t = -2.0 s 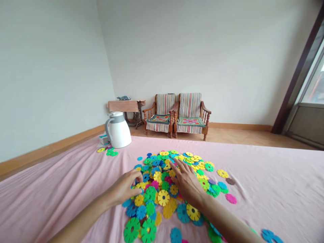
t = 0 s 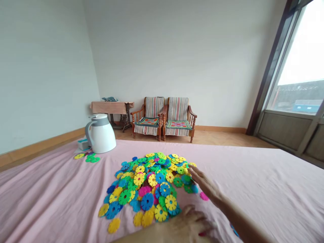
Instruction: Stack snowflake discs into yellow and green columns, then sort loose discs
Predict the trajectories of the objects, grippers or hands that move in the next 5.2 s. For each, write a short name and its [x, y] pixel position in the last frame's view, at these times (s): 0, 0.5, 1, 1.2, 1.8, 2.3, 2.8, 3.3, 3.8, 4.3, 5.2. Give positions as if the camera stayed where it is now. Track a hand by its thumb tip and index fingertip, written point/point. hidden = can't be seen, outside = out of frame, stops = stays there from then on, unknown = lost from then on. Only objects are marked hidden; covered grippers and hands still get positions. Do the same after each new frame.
pile of colorful snowflake discs: [151, 184] [152, 178] [144, 185] [147, 180] [149, 182] [148, 185] [148, 185] [146, 183] [149, 179] [145, 182] [144, 185]
left hand: outside [160, 186]/[168, 181] outside/[192, 241] [170, 210]/[172, 210] [145, 179]/[149, 175] [144, 179]/[148, 176] [139, 170]/[142, 169] [140, 174]/[141, 169] [140, 175]/[140, 170] [140, 177]/[141, 165] [173, 229]/[178, 214]

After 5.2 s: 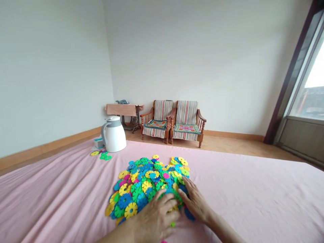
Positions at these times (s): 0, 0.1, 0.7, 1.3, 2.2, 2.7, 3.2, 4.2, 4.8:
pile of colorful snowflake discs: [151, 186] [150, 183] [158, 191] [152, 191] [157, 190] [161, 187] [158, 186] [150, 183] [147, 182]
left hand: [177, 233]/[183, 219] [169, 216]/[172, 203] [162, 172]/[166, 172] [137, 167]/[137, 163] [151, 156]/[150, 160] [163, 154]/[162, 155] unknown
right hand: [181, 190]/[181, 178] [180, 186]/[179, 177] [190, 180]/[187, 183] [188, 184]/[187, 183] [188, 184]/[186, 184] [187, 182]/[186, 184] [187, 182]/[185, 184] [210, 175]/[208, 175] [207, 176]/[204, 176]

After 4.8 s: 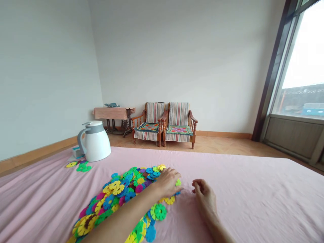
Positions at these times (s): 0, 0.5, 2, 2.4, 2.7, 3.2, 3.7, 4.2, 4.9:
pile of colorful snowflake discs: [128, 197] [130, 210] [131, 202] [133, 204] [130, 207] [124, 209] [126, 208] [134, 205] [134, 205]
left hand: [183, 190]/[180, 181] [154, 194]/[158, 187] outside/[137, 217] [135, 220]/[142, 189] [126, 204]/[128, 180] [77, 238]/[92, 208] outside/[93, 212] [99, 226]/[108, 212] [139, 205]/[143, 196]
right hand: [195, 182]/[193, 183] [194, 184]/[192, 185] [193, 188]/[191, 187] [193, 188]/[190, 188] [193, 188]/[191, 188] [193, 188]/[192, 188] [194, 189]/[192, 188] [193, 189]/[190, 190] [192, 188]/[189, 190]

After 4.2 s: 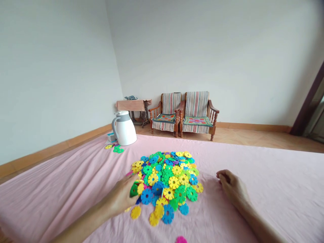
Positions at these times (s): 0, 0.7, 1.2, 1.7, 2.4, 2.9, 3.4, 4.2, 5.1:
pile of colorful snowflake discs: [165, 181] [166, 181] [166, 181] [165, 182] [162, 181] [162, 181] [163, 180] [167, 176] [162, 174]
left hand: [139, 193]/[145, 183] [172, 182]/[174, 174] [164, 177]/[165, 165] [156, 172]/[160, 168] [143, 162]/[143, 157] [137, 185]/[142, 166] [148, 176]/[149, 163] [181, 161]/[181, 156] unknown
right hand: [220, 175]/[216, 176] [219, 175]/[215, 176] [219, 175]/[215, 176] [218, 175]/[215, 177] [218, 175]/[215, 177] [218, 175]/[215, 177] [217, 175]/[215, 178] [217, 174]/[214, 177] [212, 166]/[209, 160]

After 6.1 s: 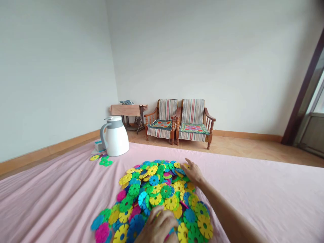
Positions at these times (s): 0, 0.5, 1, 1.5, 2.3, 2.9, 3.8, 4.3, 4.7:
pile of colorful snowflake discs: [154, 198] [154, 199] [158, 202] [161, 202] [162, 203] [161, 204] [161, 205] [159, 201] [162, 206]
right hand: [181, 165]/[184, 160] [181, 183]/[176, 177] [207, 189]/[204, 187] [207, 191]/[203, 189] [207, 191]/[204, 189] [207, 191]/[204, 189] [207, 192]/[203, 190] [207, 192]/[202, 189] [201, 196]/[190, 191]

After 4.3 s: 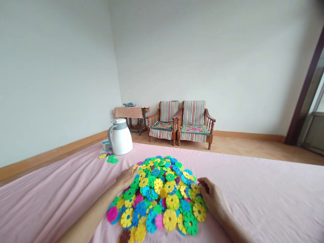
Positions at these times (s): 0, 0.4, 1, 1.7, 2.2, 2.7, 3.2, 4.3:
pile of colorful snowflake discs: [159, 193] [161, 194] [154, 189] [152, 187] stops
blue snowflake disc: hidden hidden hidden [192, 186] [206, 180] [216, 172] stops
blue snowflake disc: hidden hidden hidden hidden [188, 181] [188, 181] [187, 179] [220, 176]
left hand: [141, 166]/[140, 167] [157, 172]/[161, 174] [194, 236]/[197, 229] [184, 220]/[181, 222] [185, 222]/[183, 222] [186, 221]/[184, 221] [187, 221]/[185, 220] [167, 196]/[171, 198]
right hand: [200, 184]/[196, 182] [193, 185]/[185, 182] [195, 196]/[191, 198] [192, 191]/[189, 183] [206, 176]/[205, 176] [225, 168]/[224, 167] [191, 181]/[186, 178] [193, 181]/[184, 171]

